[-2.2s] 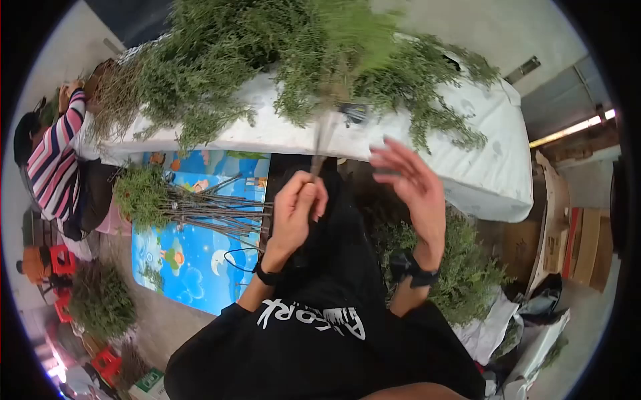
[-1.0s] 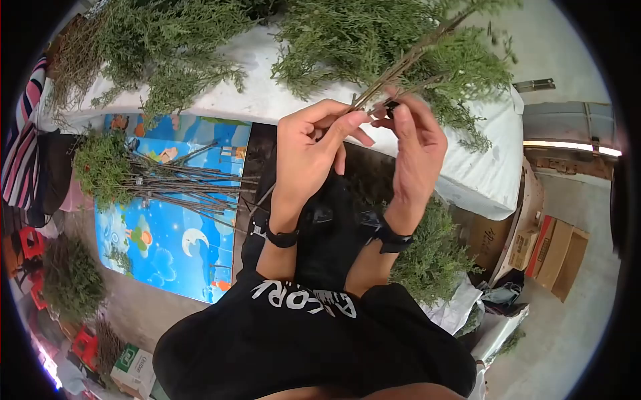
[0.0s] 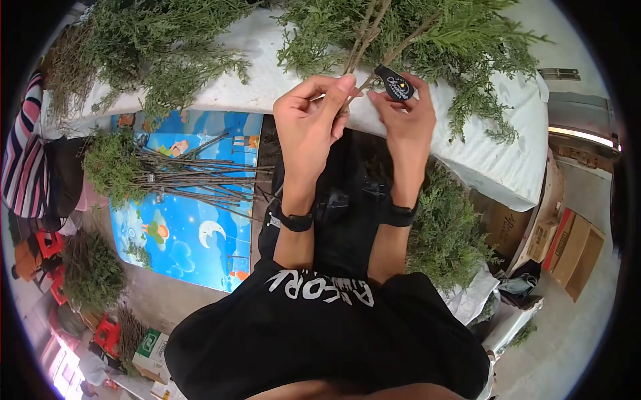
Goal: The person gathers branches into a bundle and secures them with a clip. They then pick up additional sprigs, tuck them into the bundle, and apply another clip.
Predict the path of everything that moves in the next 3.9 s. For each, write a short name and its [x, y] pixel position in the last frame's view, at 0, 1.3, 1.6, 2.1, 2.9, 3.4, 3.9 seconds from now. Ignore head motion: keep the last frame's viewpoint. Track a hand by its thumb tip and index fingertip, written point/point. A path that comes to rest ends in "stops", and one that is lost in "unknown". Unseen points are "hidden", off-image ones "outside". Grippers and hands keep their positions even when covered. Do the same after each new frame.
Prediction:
bundle of long branches with black tag: [373, 35] [391, 48] [360, 26] [337, 15] [385, 53] [495, 131] [513, 205]
flat green cypress sprig: hidden [472, 118] [472, 118] [463, 104] [443, 169] [490, 212] [510, 263]
left hand: [345, 75]/[356, 92] [371, 117]/[360, 94] [334, 89]/[332, 78] [319, 87]/[316, 66] [353, 127]/[361, 120] [422, 194]/[421, 185] [428, 271]/[435, 247]
right hand: [378, 93]/[401, 79] [457, 135]/[453, 138] [459, 119]/[471, 116] [475, 125]/[478, 126] [489, 187]/[485, 137] [488, 258]/[533, 170] [463, 269]/[513, 214]

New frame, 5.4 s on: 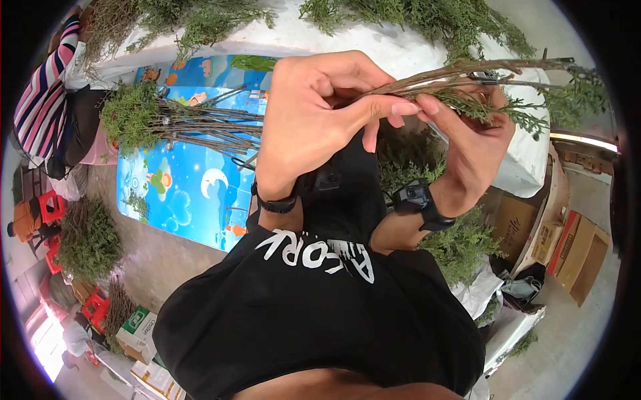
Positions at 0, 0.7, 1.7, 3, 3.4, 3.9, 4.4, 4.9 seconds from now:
bundle of long branches with black tag: [476, 72] [475, 56] [455, 1] outside outside outside [476, 23] [467, 20]
flat green cypress sprig: [481, 108] [477, 102] [426, 43] [383, 33] [397, 23] [395, 48] [451, 112] [449, 112]
left hand: [407, 104]/[397, 99] [410, 94]/[404, 91] [361, 39]/[357, 38] [340, 20]/[332, 23] [348, 25]/[332, 24] [353, 36]/[344, 26] [394, 61]/[390, 56] [389, 64]/[384, 52]
right hand: [421, 103]/[450, 82] [418, 92]/[444, 67] [428, 65]/[433, 53] [494, 68]/[487, 64] [464, 55]/[466, 55] [488, 71]/[511, 60] [451, 65]/[463, 41] [468, 66]/[476, 47]

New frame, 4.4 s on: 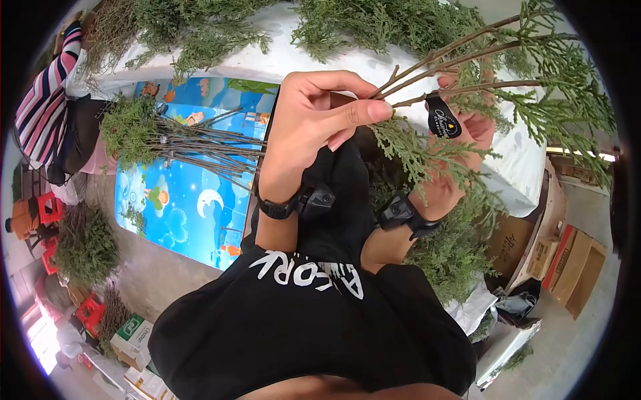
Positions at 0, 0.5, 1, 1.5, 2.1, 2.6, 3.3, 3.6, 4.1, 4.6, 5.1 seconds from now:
bundle of long branches with black tag: [471, 60] [461, 58] [452, 50] [457, 60] [460, 90] [462, 102] [457, 102] [461, 106] [426, 53] [343, 2] [364, 7]
flat green cypress sprig: [436, 160] [432, 163] [427, 154] [434, 156] [416, 170] [412, 164] [404, 160] [405, 161] [400, 115] [373, 59] [391, 73]
branching green cypress sprig: hidden hidden hidden hidden hidden hidden hidden hidden hidden [455, 83] [440, 66]
left hand: [380, 107]/[377, 99] [374, 113]/[370, 98] [365, 108]/[365, 95] [379, 111]/[373, 101] [379, 126]/[376, 111] [371, 127]/[365, 113] [372, 125]/[364, 112] [377, 129]/[371, 115] [352, 92]/[338, 79] [348, 66]/[322, 60] [349, 57]/[335, 62]
right hand: [441, 108]/[456, 79] [458, 110]/[470, 82] [447, 136]/[467, 101] [424, 127]/[467, 85] [401, 117]/[436, 62] [427, 122]/[446, 62] [412, 123]/[446, 65] [441, 142]/[457, 89] [447, 94]/[461, 84] [437, 106]/[445, 112] [434, 95]/[432, 91]

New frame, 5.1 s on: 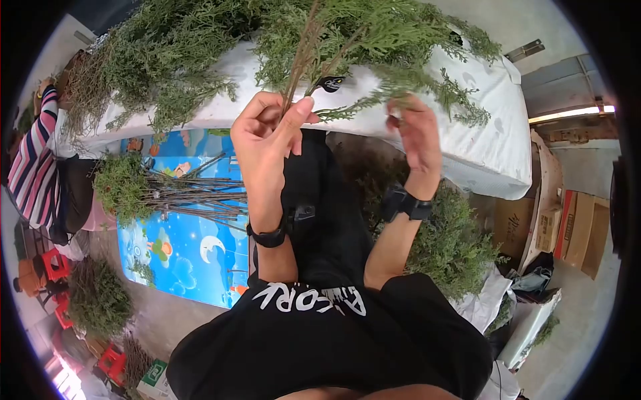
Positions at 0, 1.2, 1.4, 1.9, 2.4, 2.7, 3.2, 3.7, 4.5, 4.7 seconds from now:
bundle of long branches with black tag: [311, 45] [239, 44] [269, 45] [362, 57] [431, 115] [438, 123] [449, 184] [440, 197] [433, 196] [434, 193]
flat green cypress sprig: [351, 108] [301, 99] [307, 101] [351, 119] [345, 110] [352, 97] [373, 115] [381, 118] [369, 118] [369, 116]
branching green cypress sprig: [401, 82] [370, 102] stops
small green cypress sprig: [471, 110] [471, 110] [478, 112] [477, 110] [466, 143] [468, 162] [457, 181] hidden hidden hidden
left hand: [306, 102]/[294, 109] [252, 95]/[248, 107] [263, 97]/[256, 108] [315, 130]/[292, 136] [328, 164]/[304, 139] [321, 168]/[313, 152] [335, 192]/[322, 179] [333, 194]/[322, 184] [325, 191]/[314, 180] [325, 191]/[314, 180]
right hand: [401, 112]/[398, 108] [454, 119]/[456, 120] [476, 126]/[478, 130] [438, 126]/[448, 92] [415, 151]/[416, 122] [395, 157]/[398, 138] [403, 176]/[399, 161] [409, 187]/[412, 168] [393, 198]/[408, 171] [391, 191]/[402, 170]

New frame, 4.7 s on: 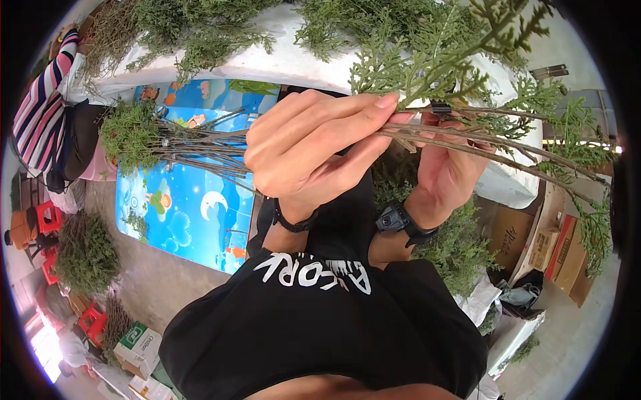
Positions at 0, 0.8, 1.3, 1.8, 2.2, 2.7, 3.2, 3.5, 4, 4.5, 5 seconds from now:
bundle of long branches with black tag: [481, 140] [479, 137] [477, 122] [368, 23] [336, 20] [327, 16] outside outside outside outside [363, 6]
flat green cypress sprig: [436, 60] [429, 56] [404, 54] [323, 22] [308, 14] [302, 13] [275, 8] [284, 5] [297, 1] hidden hidden
small green cypress sprig: hidden hidden [482, 122] [494, 107] [498, 103] [497, 103] [497, 105] [524, 114] [509, 119] [495, 123] [497, 121]
left hand: [379, 124]/[380, 102] [371, 121]/[375, 100] [362, 113]/[359, 89] [313, 63]/[299, 53] [309, 55]/[292, 48] [299, 55]/[288, 48] [273, 53]/[266, 50] [270, 48]/[262, 47] [294, 47]/[289, 41] [288, 42]/[281, 41] [314, 55]/[306, 47]
right hand: [439, 137]/[452, 119] [438, 119]/[448, 107] [426, 117]/[431, 92] [477, 136]/[465, 111] [505, 161]/[492, 142] [503, 159]/[488, 141] [480, 110]/[485, 115] [503, 108]/[505, 118] [515, 63]/[513, 62] [503, 135]/[509, 126] [511, 124]/[527, 117]

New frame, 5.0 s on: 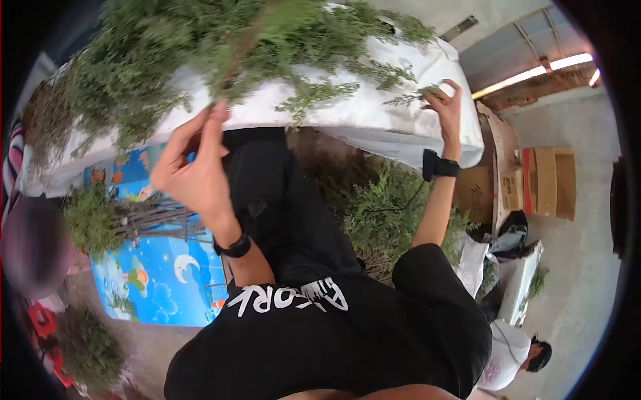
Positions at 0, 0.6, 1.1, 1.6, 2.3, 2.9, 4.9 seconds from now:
bundle of long branches with black tag: [245, 50] [292, 69] [269, 63] [282, 52] [288, 44] [269, 72] hidden
flat green cypress sprig: hidden hidden [281, 94] [282, 100] [285, 108] [295, 119] hidden
small green cypress sprig: [416, 97] [355, 120] [354, 123] [340, 132] [377, 148] [399, 170] [367, 168]
left hand: [217, 111]/[209, 105] [265, 111]/[259, 115] [258, 96]/[248, 99] [251, 101]/[247, 103] [247, 115]/[244, 113] [263, 111]/[258, 110] unknown
right hand: [429, 95]/[443, 81] [361, 98]/[362, 91] [364, 120]/[351, 110] [347, 130]/[338, 127] [450, 97]/[390, 76] [427, 140]/[396, 135] [405, 166]/[411, 110]

